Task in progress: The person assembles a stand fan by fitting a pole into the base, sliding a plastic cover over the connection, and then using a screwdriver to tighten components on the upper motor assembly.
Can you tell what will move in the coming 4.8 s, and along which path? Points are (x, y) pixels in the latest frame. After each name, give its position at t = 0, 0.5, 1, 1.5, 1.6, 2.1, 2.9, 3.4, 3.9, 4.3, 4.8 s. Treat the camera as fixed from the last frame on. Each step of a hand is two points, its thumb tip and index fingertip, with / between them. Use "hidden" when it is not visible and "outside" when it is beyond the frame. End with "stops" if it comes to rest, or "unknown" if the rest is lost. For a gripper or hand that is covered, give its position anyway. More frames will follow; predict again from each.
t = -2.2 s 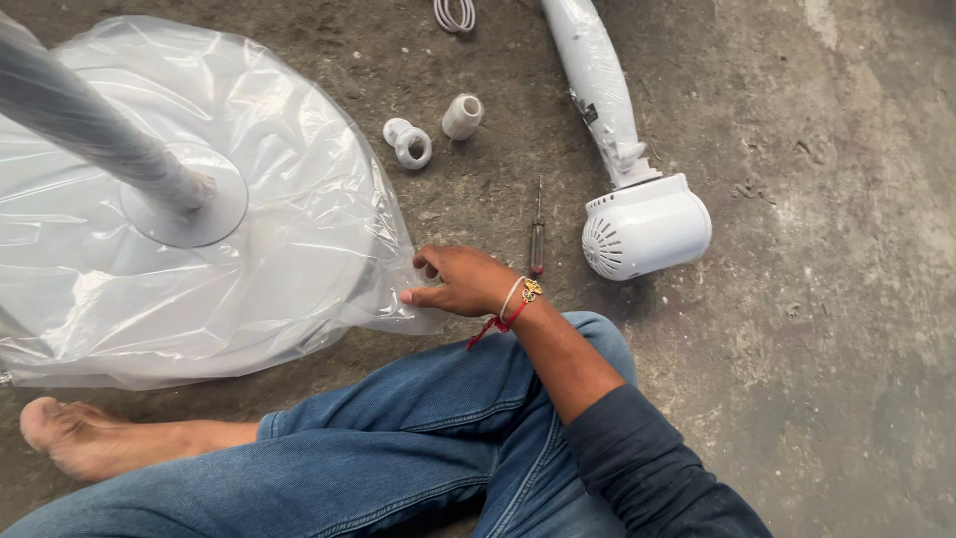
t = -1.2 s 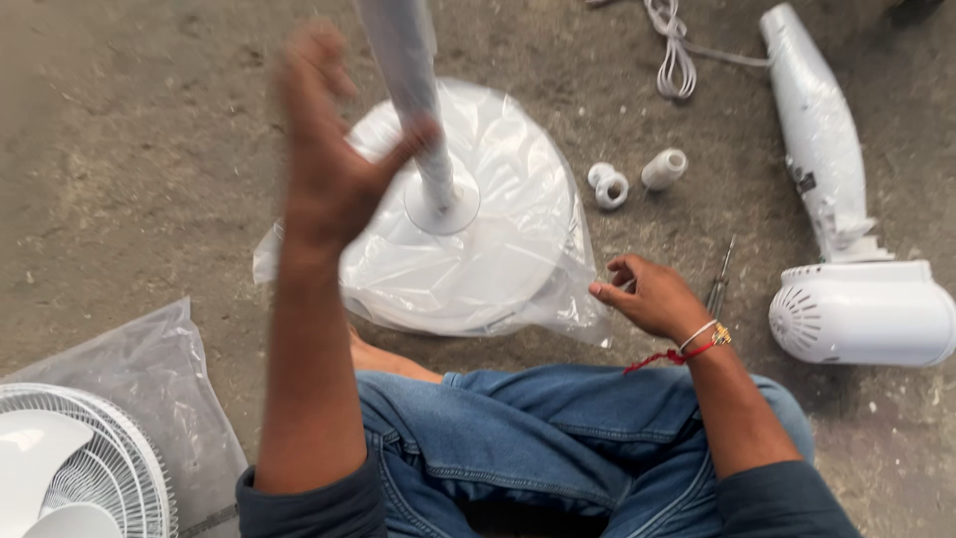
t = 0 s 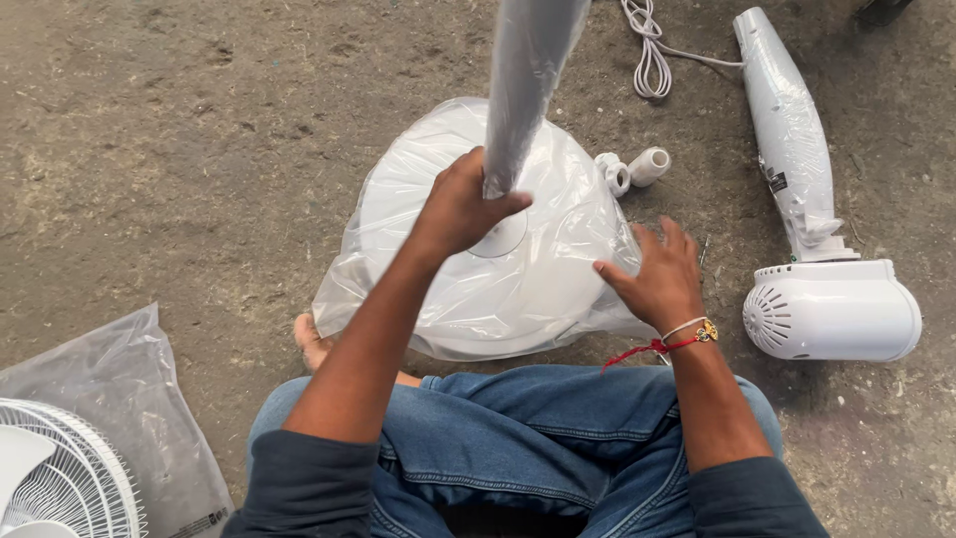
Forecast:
white plastic cover disc: (496, 232) (482, 229) (476, 229) (485, 230) (484, 230) (479, 232) (480, 232) (474, 228) stops
left hand: (527, 203)/(506, 171) (456, 188)/(444, 216) (450, 185)/(442, 219) (449, 219)/(443, 213) (450, 219)/(447, 218) (452, 214)/(448, 209) (459, 210)/(440, 230) (438, 212)/(433, 233) (437, 209)/(440, 226) (445, 224)/(448, 229) (444, 212)/(450, 215)
right hand: (595, 266)/(635, 221) (532, 224)/(523, 218) (506, 228)/(500, 226) (486, 265)/(516, 204) (490, 265)/(513, 206) (515, 225)/(511, 213) (513, 227)/(512, 226) (508, 231)/(506, 223) (508, 230)/(508, 225) (505, 222)/(503, 222) (505, 223)/(495, 216)

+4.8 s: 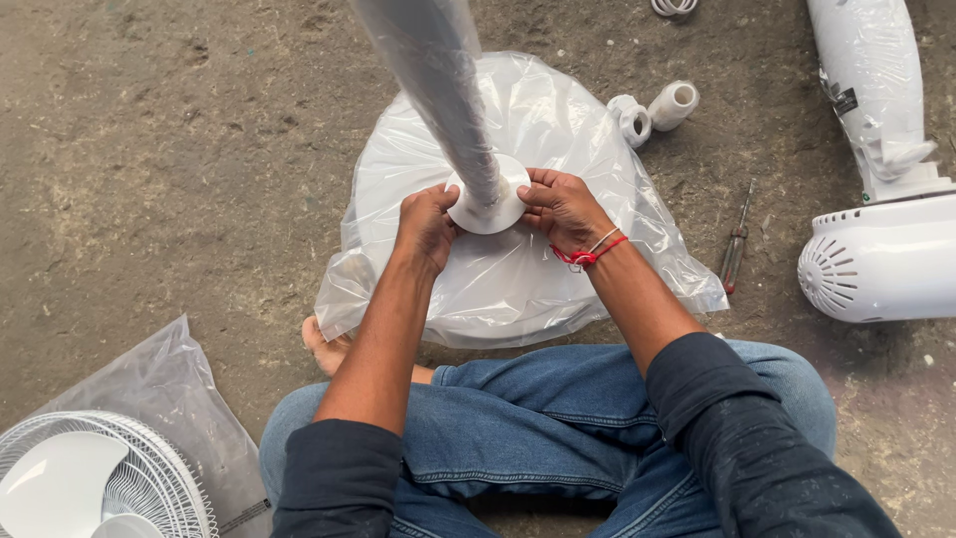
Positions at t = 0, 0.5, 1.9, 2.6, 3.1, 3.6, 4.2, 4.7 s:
white fan stand (round base with pole) in plastic wrap: (475, 161) (475, 161) (478, 161) (488, 182) (483, 187) (479, 196) stops
white plastic cover disc: (487, 197) (484, 195) (513, 172) (522, 187) (517, 196) (513, 211) stops
left hand: (454, 186)/(465, 185) (451, 182)/(465, 181) (460, 174)/(459, 167) (478, 172)/(475, 163) (473, 178)/(474, 165) (486, 184)/(481, 182) (480, 181)/(475, 201) (479, 182)/(482, 193)
right hand: (520, 188)/(513, 178) (521, 184)/(511, 173) (584, 137)/(522, 152) (521, 187)/(516, 173) (518, 191)/(509, 182) (518, 188)/(510, 194) (518, 194)/(502, 201) (520, 201)/(501, 196)

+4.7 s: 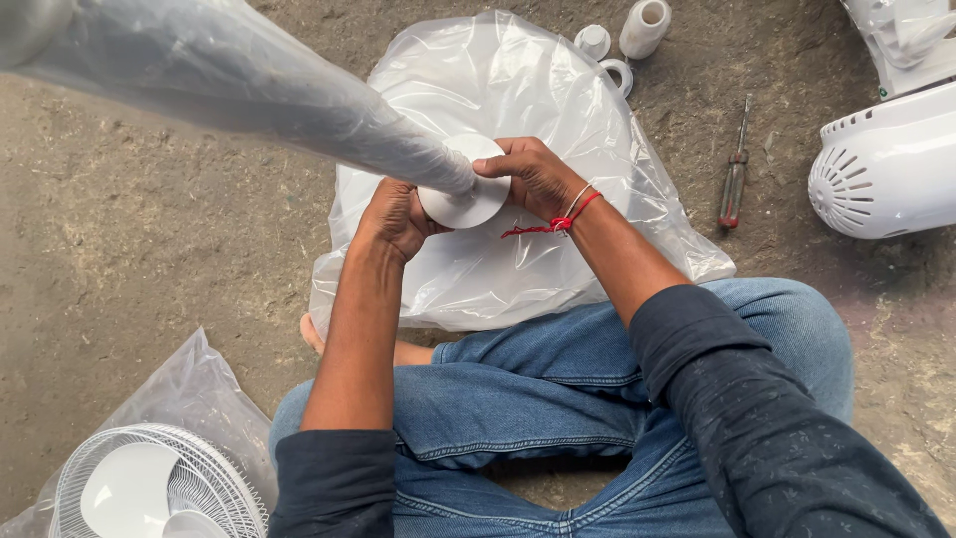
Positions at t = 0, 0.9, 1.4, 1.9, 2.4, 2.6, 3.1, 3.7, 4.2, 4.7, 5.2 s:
white fan stand (round base with pole) in plastic wrap: (435, 164) (430, 161) (433, 160) (438, 156) (426, 168) (368, 172) (395, 153) (333, 211) (368, 206) (297, 208) (394, 186)
white plastic cover disc: (465, 182) (460, 175) (461, 172) (465, 171) (349, 158) stops
left hand: (430, 151)/(446, 159) (423, 149)/(432, 143) (426, 152)/(436, 145) (435, 148)/(441, 137) (421, 137)/(397, 126) (228, 137)/(253, 138) outside/(94, 173) (146, 172)/(210, 163) (178, 161)/(219, 164) (145, 153)/(168, 162) (163, 124)/(117, 125)
right hand: (477, 164)/(464, 159) (479, 159)/(461, 151) (483, 153)/(463, 147) (480, 139)/(482, 168) (536, 102)/(588, 66) (582, 84)/(650, 26) (590, 181)/outside (308, 525)/(234, 424) (278, 468)/(201, 453) (352, 501)/(281, 354) (513, 125)/(522, 104)

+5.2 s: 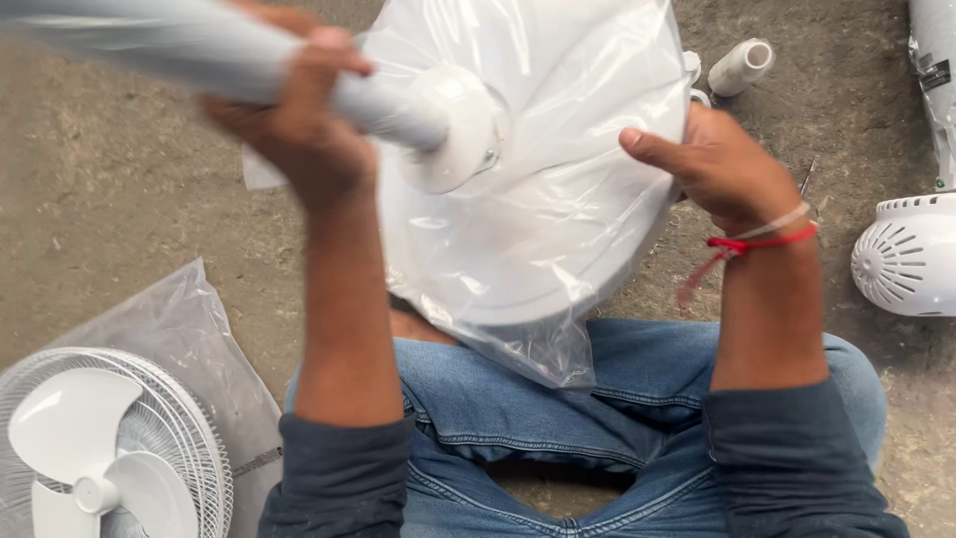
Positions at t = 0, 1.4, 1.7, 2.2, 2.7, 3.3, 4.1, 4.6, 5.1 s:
white fan stand (round base with pole) in plastic wrap: (485, 164) (560, 157) (561, 164) (561, 164) (547, 161) (541, 167) (554, 201) (552, 187) (559, 184)
white plastic cover disc: (451, 129) (547, 201) (535, 196) (542, 192) (529, 196) (531, 198) (542, 238) (540, 221) (546, 218)
left hand: (325, 31)/(280, 16) (536, 169)/(539, 121) (516, 153)/(514, 168) (522, 170)/(531, 181) (506, 159)/(516, 181) (503, 162)/(507, 185) (519, 202)/(526, 207) (512, 200)/(517, 215) (507, 194)/(522, 195)
right hand: (624, 138)/(620, 122) (576, 172)/(566, 172) (568, 182)/(558, 178) (565, 156)/(564, 141) (565, 176)/(556, 168) (554, 173)/(545, 172) (568, 203)/(557, 211) (551, 177)/(548, 161) (563, 198)/(564, 172)

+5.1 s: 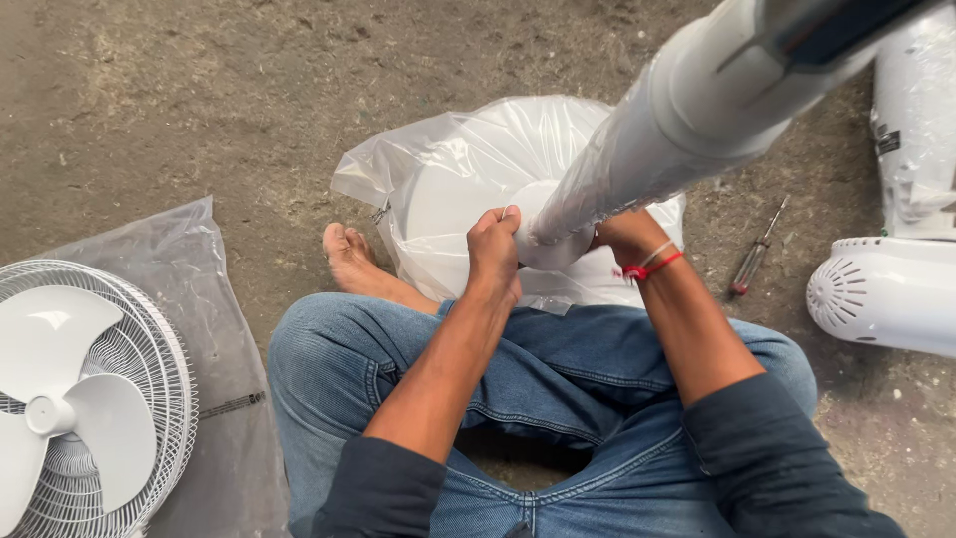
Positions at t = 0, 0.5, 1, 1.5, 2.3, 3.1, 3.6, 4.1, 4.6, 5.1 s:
white fan stand (round base with pole) in plastic wrap: (571, 202) (630, 267) stops
white plastic cover disc: (548, 233) (554, 222) (604, 362) hidden hidden (903, 308) (793, 267) (802, 305) stops
white plastic locking sleeve: (740, 124) (740, 124) (740, 124) (740, 124) (740, 124) (740, 124) (740, 124) (777, 123) outside hidden
left hand: (513, 207)/(524, 212) (517, 181)/(525, 192) (520, 203)/(540, 227) (574, 270)/(622, 291) unknown
right hand: (562, 220)/(564, 200) (580, 203)/(567, 193) (661, 248)/(636, 189) (839, 336)/(794, 225) unknown

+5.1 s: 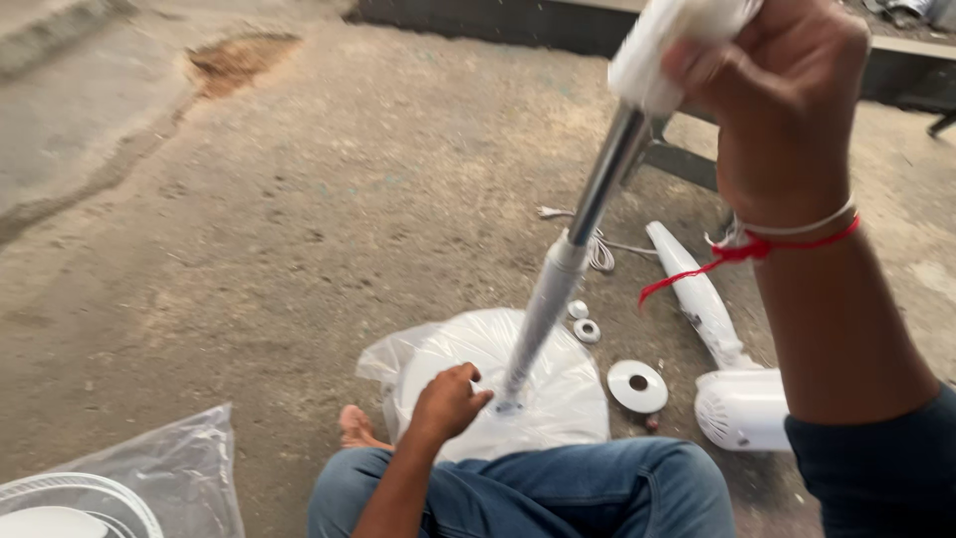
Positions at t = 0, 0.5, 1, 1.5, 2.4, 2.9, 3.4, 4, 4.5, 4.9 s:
white plastic locking sleeve: (675, 42) (617, 131) (572, 216) (566, 238) (563, 242) (566, 240) (563, 238) (557, 269) (548, 301) (550, 300)
left hand: (491, 394)/(476, 379) (497, 382)/(482, 370) (494, 386)/(478, 373) (491, 386)/(474, 372) (488, 385)/(471, 371) (487, 386)/(470, 372) (486, 387)/(470, 371) (519, 323)/(489, 288) (571, 288)/(548, 242) (549, 278)/(539, 241)
right hand: (689, 51)/(690, 32) (613, 144)/(626, 105) (569, 234)/(578, 191) (560, 258)/(570, 213) (554, 254)/(570, 207) (571, 244)/(597, 176) (583, 262)/(584, 187) (606, 268)/(563, 231) (585, 308)/(565, 255) (579, 306)/(558, 264)

